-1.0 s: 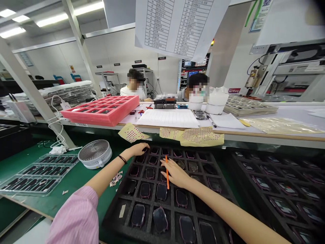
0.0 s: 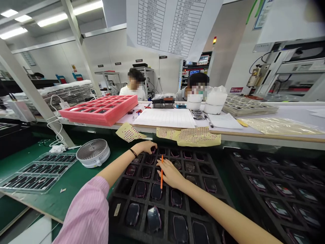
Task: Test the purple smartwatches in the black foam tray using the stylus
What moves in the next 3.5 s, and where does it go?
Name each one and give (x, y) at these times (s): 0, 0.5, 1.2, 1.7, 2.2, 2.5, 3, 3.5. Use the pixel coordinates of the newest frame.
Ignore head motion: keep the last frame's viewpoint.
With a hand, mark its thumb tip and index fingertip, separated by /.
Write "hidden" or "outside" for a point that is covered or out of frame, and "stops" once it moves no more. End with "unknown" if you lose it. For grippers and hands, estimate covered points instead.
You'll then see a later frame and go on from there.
orange stylus: (162, 172) (175, 159) (188, 158) (183, 155) (186, 161) (187, 161) (191, 156) (190, 154)
stack of purple smartwatches: (153, 149) (165, 149) (178, 153) (169, 156) (171, 161) (173, 161) (181, 155) (183, 155)
left hand: (150, 153)/(157, 150) (163, 154)/(167, 151) (183, 153)/(180, 151) (173, 161)/(173, 149) (177, 168)/(179, 154) (177, 169)/(178, 155) (160, 146)/(164, 146) (159, 148)/(159, 142)
right hand: (159, 171)/(156, 167) (170, 155)/(168, 152) (185, 151)/(184, 151) (176, 152)/(177, 149) (173, 162)/(171, 158) (172, 161)/(172, 156) (179, 152)/(179, 150) (179, 152)/(180, 149)

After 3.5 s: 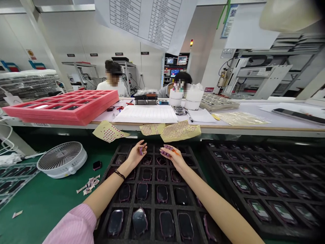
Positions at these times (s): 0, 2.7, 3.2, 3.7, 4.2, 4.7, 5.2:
orange stylus: (173, 150) (177, 149) (177, 150) (174, 154) (173, 154) (169, 153) (170, 156)
stack of purple smartwatches: (167, 151) (170, 148) (169, 148) (165, 154) (163, 155) (155, 153) (162, 156)
right hand: (163, 149)/(164, 146) (164, 149)/(166, 145) (164, 148)/(165, 145) (161, 152)/(161, 147) (160, 152)/(159, 149) (159, 150)/(156, 151) (160, 149)/(158, 148)

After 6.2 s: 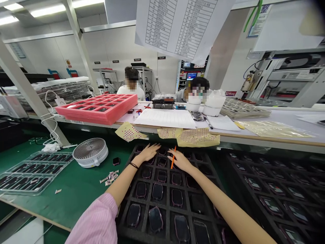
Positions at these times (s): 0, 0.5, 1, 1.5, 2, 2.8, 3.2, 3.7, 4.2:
orange stylus: (173, 158) (202, 165) (212, 169) (223, 167) (225, 165) (236, 159) (227, 162) (212, 162) (214, 165)
stack of purple smartwatches: hidden (184, 159) (189, 153) (200, 153) (203, 153) (209, 163) (192, 164) (191, 164) (198, 163)
left hand: (156, 152)/(162, 147) (182, 160)/(185, 157) (186, 159)/(190, 152) (198, 160)/(202, 153) (205, 159)/(204, 155) (210, 170)/(209, 164) (189, 169)/(195, 164) (191, 170)/(194, 161) (202, 173)/(203, 157)
right hand: (169, 156)/(167, 151) (192, 165)/(187, 161) (203, 169)/(197, 163) (213, 166)/(205, 159) (215, 162)/(208, 156) (225, 152)/(217, 149) (216, 155)/(209, 153) (200, 160)/(198, 156) (199, 162)/(195, 160)

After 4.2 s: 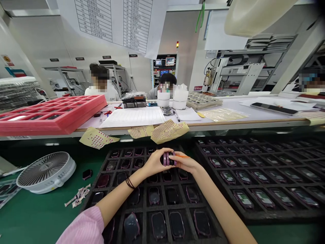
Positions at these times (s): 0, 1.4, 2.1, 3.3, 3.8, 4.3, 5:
stack of purple smartwatches: (169, 159) (174, 156) (176, 152) (177, 152) (177, 152) (177, 153) (174, 159)
left hand: (173, 167)/(173, 152) (139, 146)/(143, 146) (138, 146)/(142, 150) unknown
right hand: (169, 157)/(167, 156) (169, 158)/(169, 153) (171, 156)/(171, 151) (172, 156)/(172, 149) (171, 155)/(171, 150) (171, 155)/(171, 151) (169, 159)/(169, 153)

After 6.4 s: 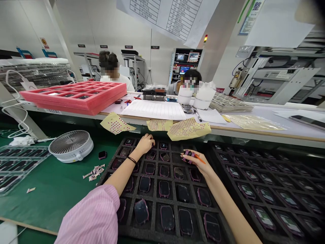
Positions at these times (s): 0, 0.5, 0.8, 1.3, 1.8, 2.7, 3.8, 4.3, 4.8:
orange stylus: (199, 158) (199, 159) (200, 158) (200, 158) (200, 155) hidden (196, 150) (200, 153) (197, 158)
stack of purple smartwatches: hidden hidden hidden hidden hidden hidden hidden (166, 155) (163, 147)
left hand: (152, 142)/(154, 146) (151, 142)/(154, 146) (151, 142)/(154, 146) (151, 142)/(154, 145) (174, 145)/(179, 145) (188, 157)/(187, 148) (189, 149)/(192, 145) (165, 158)/(167, 154) (165, 153)/(165, 146)
right hand: (184, 155)/(183, 151) (184, 155)/(183, 151) (184, 156)/(183, 151) (184, 155)/(183, 150) (189, 148)/(187, 144) (192, 144)/(186, 145) (191, 148)/(191, 142) (192, 148)/(193, 153) (190, 163)/(198, 160)

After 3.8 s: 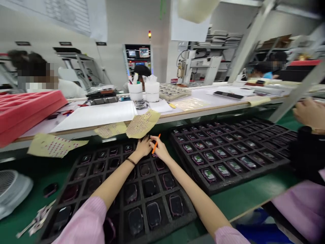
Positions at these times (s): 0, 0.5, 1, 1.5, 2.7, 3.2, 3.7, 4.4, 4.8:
orange stylus: (156, 144) (158, 146) (158, 151) (159, 149) hidden hidden hidden (148, 161) (150, 156)
stack of purple smartwatches: hidden (129, 160) (124, 153) (115, 164) (78, 169) (79, 175) (111, 158) (137, 167) (142, 159)
left hand: (152, 145)/(154, 140) (129, 164)/(130, 159) (126, 159)/(126, 152) (111, 170)/(121, 164) (78, 177)/(86, 166) (74, 183)/(87, 171) (117, 164)/(114, 151) (141, 173)/(142, 156) (124, 152)/(124, 148)
right hand: (151, 144)/(150, 138) (150, 144)/(153, 148) (154, 158)/(159, 153) (157, 156)/(159, 152) unknown

